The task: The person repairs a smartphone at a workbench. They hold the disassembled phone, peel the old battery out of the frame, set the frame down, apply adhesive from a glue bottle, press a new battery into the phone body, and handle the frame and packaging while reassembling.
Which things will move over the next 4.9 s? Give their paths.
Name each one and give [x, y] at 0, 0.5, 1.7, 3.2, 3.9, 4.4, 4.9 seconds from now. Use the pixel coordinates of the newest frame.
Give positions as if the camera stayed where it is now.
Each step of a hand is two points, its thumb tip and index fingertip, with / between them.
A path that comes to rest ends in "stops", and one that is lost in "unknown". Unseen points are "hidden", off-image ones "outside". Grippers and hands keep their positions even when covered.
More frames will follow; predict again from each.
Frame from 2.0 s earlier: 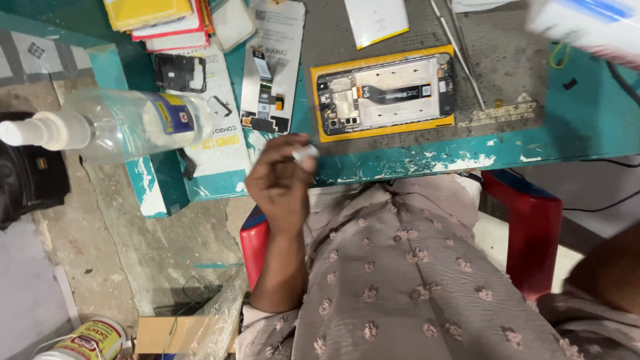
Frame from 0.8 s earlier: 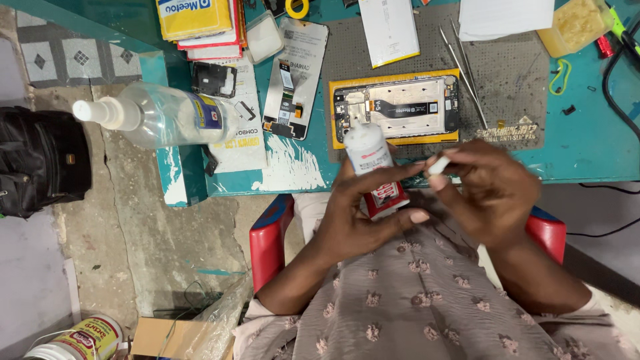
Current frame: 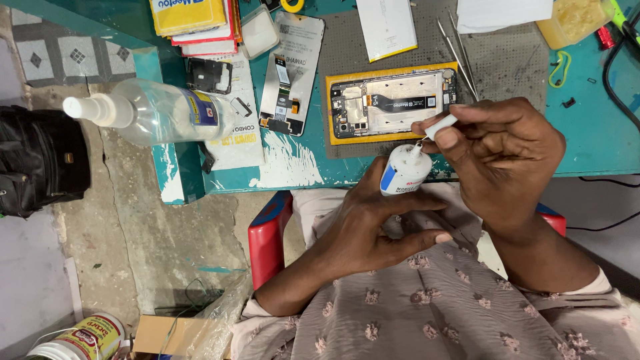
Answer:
red and white glue tube: [404, 172] [401, 173] [406, 174] [411, 176] [411, 175] [406, 176] [400, 190]
small white glue cap: [441, 126] [436, 129] [440, 133] [458, 135] [455, 135] [439, 144] [443, 188]
left hand: [439, 244]/[438, 204] [436, 245]/[436, 204] [436, 240]/[435, 209] [440, 243]/[437, 208] [439, 242]/[437, 207] [435, 240]/[433, 210] [407, 221]/[388, 215]
right hand: [447, 130]/[458, 117] [443, 133]/[455, 119] [450, 138]/[449, 116] [460, 137]/[466, 126] [458, 136]/[464, 123] [441, 149]/[444, 134] [437, 177]/[463, 196]

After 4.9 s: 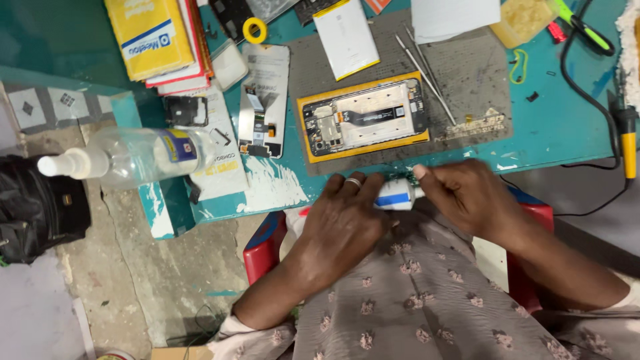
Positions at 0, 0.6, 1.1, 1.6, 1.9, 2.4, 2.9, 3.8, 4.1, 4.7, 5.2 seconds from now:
red and white glue tube: [380, 198] [511, 92] [498, 67] stops
small white glue cap: [420, 192] [547, 137] [565, 101] [565, 101] [565, 101] hidden hidden hidden hidden hidden hidden
white phone battery with yellow edges: [346, 39] [346, 39] [354, 35] [352, 28] [414, 114] [482, 62] [398, 112] [394, 109] [395, 111] [381, 113] [382, 112]
left hand: [391, 227]/[373, 223] [414, 94]/[420, 68] [371, 43]/[326, 9] [355, 44]/[337, 33] [412, 124]/[399, 111] [334, 147]/[310, 126] [337, 159]/[322, 135] [337, 154]/[330, 131] [337, 151]/[324, 123] [340, 152]/[332, 125] [344, 154]/[350, 128]
right hand: [417, 180]/[445, 196] [555, 122]/[536, 163] [579, 100]/[575, 110] [544, 107]/[540, 107] [490, 121]/[421, 95] [541, 53]/[464, 41] [403, 141]/[384, 114] [406, 144]/[384, 121] [413, 142]/[397, 122] [398, 139]/[376, 122] [401, 137]/[383, 119]

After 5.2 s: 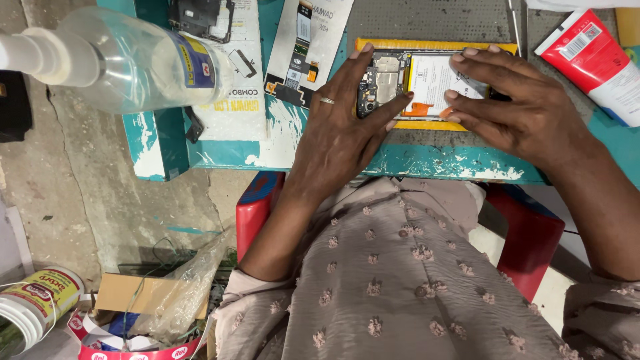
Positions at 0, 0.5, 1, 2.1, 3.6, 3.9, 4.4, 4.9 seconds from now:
left hand: [388, 126]/[407, 97] [403, 132]/[430, 99] [461, 157]/[463, 94] [454, 149]/[450, 104] [411, 144]/[394, 65] [423, 142]/[396, 62] [419, 135]/[391, 79] [403, 166]/[354, 79]
right hand: [457, 121]/[447, 96] [471, 134]/[493, 98] [480, 120]/[480, 102] [446, 94]/[410, 66] [469, 123]/[459, 95] [471, 123]/[460, 93] [470, 122]/[461, 93] [426, 115]/[411, 77]

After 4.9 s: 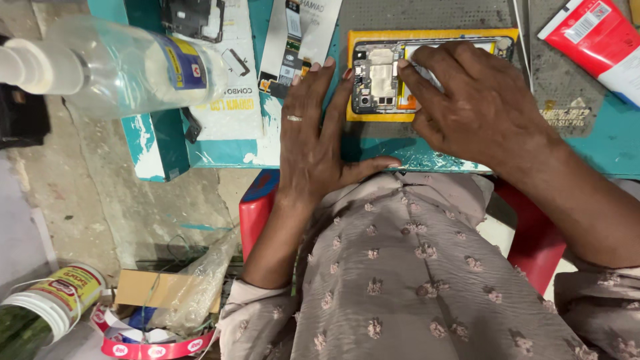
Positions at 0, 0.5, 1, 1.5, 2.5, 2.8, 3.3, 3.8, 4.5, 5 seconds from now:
left hand: [401, 160]/[345, 72] [396, 165]/[341, 78] [396, 168]/[339, 78] [395, 169]/[337, 77] [395, 167]/[336, 78] [395, 169]/[338, 77] [394, 162]/[337, 79] [377, 132]/[343, 83] [382, 129]/[346, 80] [379, 124]/[345, 81]
right hand: [422, 107]/[405, 67] [413, 99]/[411, 78] [420, 103]/[403, 68] [408, 89]/[402, 78] [420, 87]/[403, 62] [404, 78]/[411, 69] [470, 81]/[444, 53] [513, 110]/[503, 72] [490, 97]/[499, 73] [397, 44]/[396, 8]

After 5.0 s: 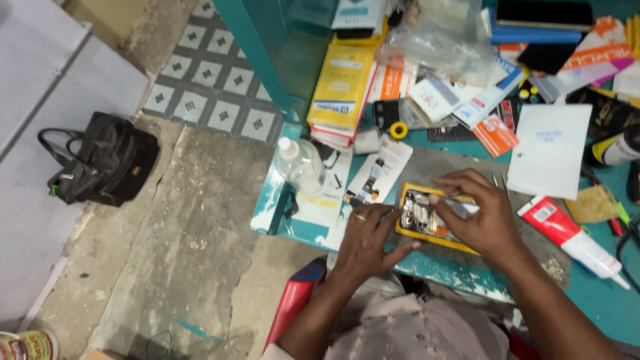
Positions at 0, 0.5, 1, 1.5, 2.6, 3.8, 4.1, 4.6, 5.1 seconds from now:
yellow Meetoo padded envelope: [342, 85] [342, 85] [333, 79] [334, 84] [432, 254] [455, 223] [449, 214] [434, 184] [422, 172]
gray phone back cover: hidden hidden hidden hidden hidden [461, 228] [467, 217] [471, 190] [513, 180]
left hand: [416, 245]/[398, 212] [410, 243]/[392, 213] [411, 248]/[392, 214] [412, 251]/[392, 217] [407, 282]/[416, 216] [436, 243]/[428, 181] [429, 231]/[429, 177] [416, 208]/[409, 153] [412, 198]/[397, 144]
right hand: [435, 199]/[436, 181] [352, 105]/[355, 96] [340, 108]/[355, 84] [326, 111]/[349, 104] [455, 251]/[438, 230] [460, 243]/[464, 228] [457, 232]/[468, 220] [493, 195]/[500, 194] [589, 189]/[607, 184]

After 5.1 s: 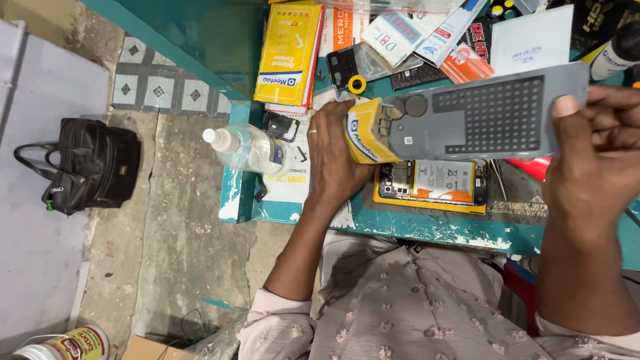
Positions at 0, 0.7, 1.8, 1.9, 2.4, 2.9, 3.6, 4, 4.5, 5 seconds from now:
yellow Meetoo padded envelope: [370, 132] [347, 181] [335, 201] [336, 201] [330, 212] [323, 204] [323, 202] [322, 204] [325, 206] [327, 205]
gray phone back cover: [482, 116] [482, 114] [436, 113] [436, 113] [436, 113] [436, 113] [436, 113] [430, 114] [425, 119] [424, 125]
small dark SIM tray: hidden [386, 127] [374, 139] [374, 137] hidden hidden hidden [389, 127] stops
left hand: [379, 154]/[349, 101] [382, 173]/[330, 140] [366, 193]/[314, 158] [362, 195]/[314, 159] [368, 209]/[315, 172] [376, 208]/[311, 170] [377, 206]/[314, 167] [373, 208]/[312, 169] [374, 210]/[314, 168] [378, 211]/[318, 168]
right hand: [563, 113]/[583, 104] [543, 105]/[549, 106] [376, 142]/[395, 133] [376, 140]/[393, 132] [380, 145]/[390, 135] [382, 145]/[384, 139] [385, 144]/[378, 133] [403, 135]/[413, 116] [404, 134]/[422, 103] [426, 217]/[436, 154]

